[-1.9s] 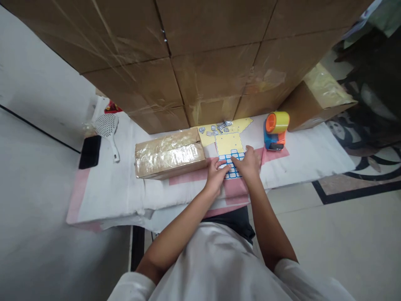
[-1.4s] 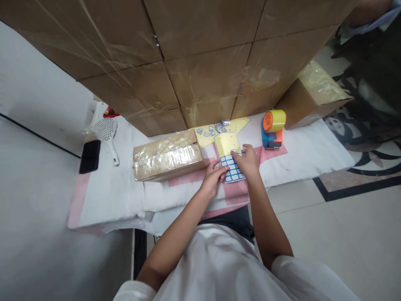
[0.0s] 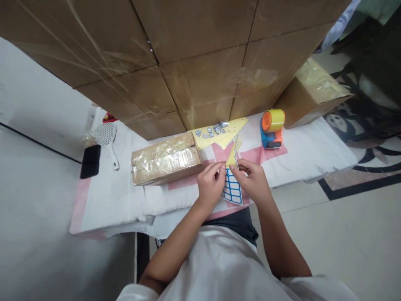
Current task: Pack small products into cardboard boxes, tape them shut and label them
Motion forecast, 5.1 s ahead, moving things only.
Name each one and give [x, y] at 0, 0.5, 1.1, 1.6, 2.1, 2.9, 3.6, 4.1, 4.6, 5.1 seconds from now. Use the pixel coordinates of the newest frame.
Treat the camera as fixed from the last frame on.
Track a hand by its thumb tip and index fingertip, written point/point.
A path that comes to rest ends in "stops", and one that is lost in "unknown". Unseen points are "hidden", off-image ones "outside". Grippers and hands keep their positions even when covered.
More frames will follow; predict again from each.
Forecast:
yellow sheet of blue-bordered labels: [232, 173] [239, 153] stops
small blue-bordered label sticker: [224, 166] [222, 168] [217, 173] [206, 154] [201, 162] [195, 163] [194, 164] [195, 163] [198, 157] [198, 157]
left hand: [224, 166]/[228, 165] [219, 176]/[223, 169] [213, 177]/[210, 169] [177, 168]/[170, 162] [157, 164]/[157, 154] [156, 164]/[158, 155] unknown
right hand: [228, 168]/[228, 170] [247, 144]/[250, 137] [215, 177]/[215, 175] [208, 153]/[206, 156] [204, 161]/[201, 163] [199, 163]/[195, 164] [195, 163]/[195, 150] [202, 161]/[201, 149] [273, 149]/[273, 147] [286, 149]/[284, 149]

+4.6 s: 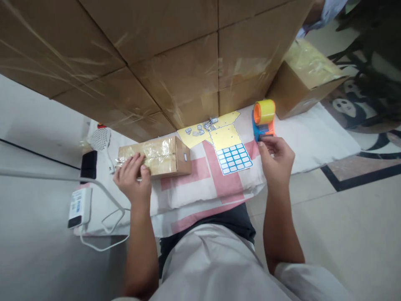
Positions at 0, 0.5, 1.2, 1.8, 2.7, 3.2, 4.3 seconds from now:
right hand: [260, 143]/[260, 141] [275, 142]/[273, 142] [277, 137]/[276, 133] [261, 131]/[270, 118] [261, 131]/[271, 116] [262, 129]/[271, 116] [266, 121]/[268, 113]

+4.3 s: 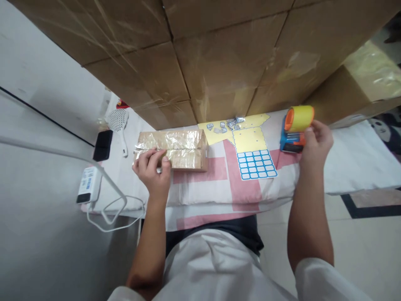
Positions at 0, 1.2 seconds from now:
orange and blue tape dispenser: [297, 129] [265, 123]
right hand: [303, 131]/[307, 122] [246, 147]/[261, 122]

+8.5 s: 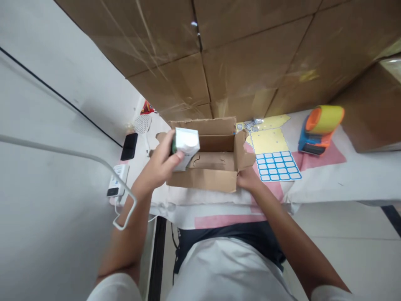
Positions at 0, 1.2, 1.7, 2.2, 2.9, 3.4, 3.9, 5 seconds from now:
small cardboard box with glossy taped flaps: [206, 157] hidden hidden [204, 167] [203, 164] [206, 161] [207, 158] [206, 163]
orange and blue tape dispenser: [320, 130] [320, 130] [320, 130] [320, 130] [320, 130] [320, 130] [320, 130] [296, 170]
small white product carton with cap: [185, 147] [210, 163] [212, 161] [203, 166] hidden hidden hidden hidden
left hand: [191, 151]/[186, 137] [204, 171]/[211, 157] [215, 152]/[211, 150] [178, 177]/[168, 157] [175, 155]/[164, 144] [201, 164]/[203, 154] [207, 167]/[204, 151] [205, 173]/[208, 161]

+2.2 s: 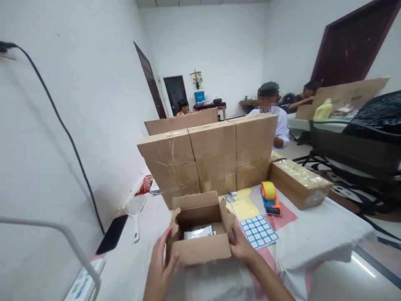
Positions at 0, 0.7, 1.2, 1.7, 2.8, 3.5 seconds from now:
orange and blue tape dispenser: [270, 198] [270, 198] [270, 198] [270, 198] [259, 221] [244, 263]
left hand: [176, 251]/[167, 230] [175, 226]/[162, 219] [197, 232]/[197, 223] [201, 237]/[198, 220] [201, 239]/[202, 227] [237, 275]/[237, 284]
right hand: [224, 241]/[225, 209] [217, 204]/[215, 190] [218, 213]/[216, 202] [277, 201]/[289, 194] [261, 214]/[259, 211] [250, 267]/[244, 260]

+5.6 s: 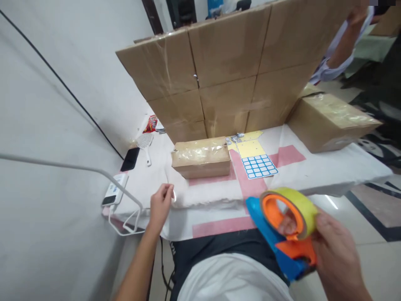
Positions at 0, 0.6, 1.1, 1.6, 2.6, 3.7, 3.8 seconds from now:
small cardboard box with glossy taped flaps: [202, 158] [202, 158] [204, 156] [206, 157] [203, 157] [394, 167] [391, 166]
orange and blue tape dispenser: [285, 230] [274, 136] stops
left hand: [176, 186]/[177, 191] [183, 149]/[181, 153] [195, 152]/[187, 144] [196, 153]/[188, 148] [189, 174]/[195, 167] [205, 191]/[210, 180] [205, 192]/[210, 180]
right hand: [308, 205]/[292, 212] [285, 127]/[281, 129] unknown

